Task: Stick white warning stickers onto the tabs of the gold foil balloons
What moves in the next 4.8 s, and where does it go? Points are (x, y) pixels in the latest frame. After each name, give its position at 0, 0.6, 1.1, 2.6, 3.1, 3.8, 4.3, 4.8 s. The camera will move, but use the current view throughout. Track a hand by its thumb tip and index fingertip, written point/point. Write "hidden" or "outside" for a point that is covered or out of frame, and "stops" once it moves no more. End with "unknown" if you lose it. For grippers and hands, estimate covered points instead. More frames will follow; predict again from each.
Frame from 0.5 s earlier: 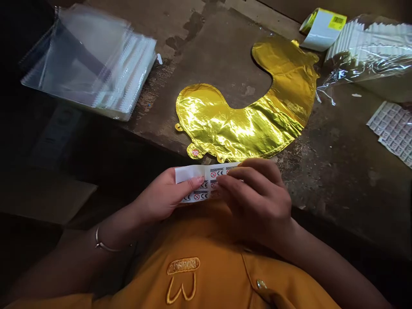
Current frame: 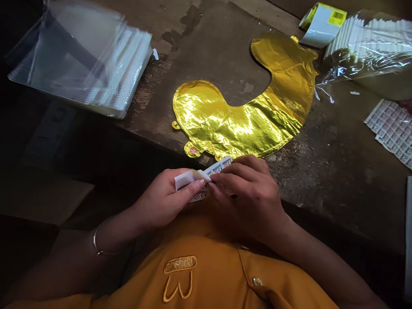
white warning sticker sheet: (203, 178) (206, 182) (208, 177) (214, 186) (218, 185) (214, 184) (207, 180) (204, 176)
small white warning sticker: hidden hidden hidden hidden (241, 172) (240, 179) (252, 126) (208, 136)
left hand: (208, 182)/(211, 187) (209, 179)/(211, 182) (209, 185)/(210, 192) (206, 181)/(216, 171) (214, 182)/(215, 186) (210, 181)/(216, 181) (192, 185)/(199, 166) (187, 177)/(182, 179)
right hand: (213, 184)/(213, 182) (221, 178)/(216, 180) (217, 181)/(216, 186) (232, 172)/(231, 177) (234, 177)/(231, 171) (222, 178)/(222, 183) (243, 127)/(244, 131) (210, 134)/(209, 136)

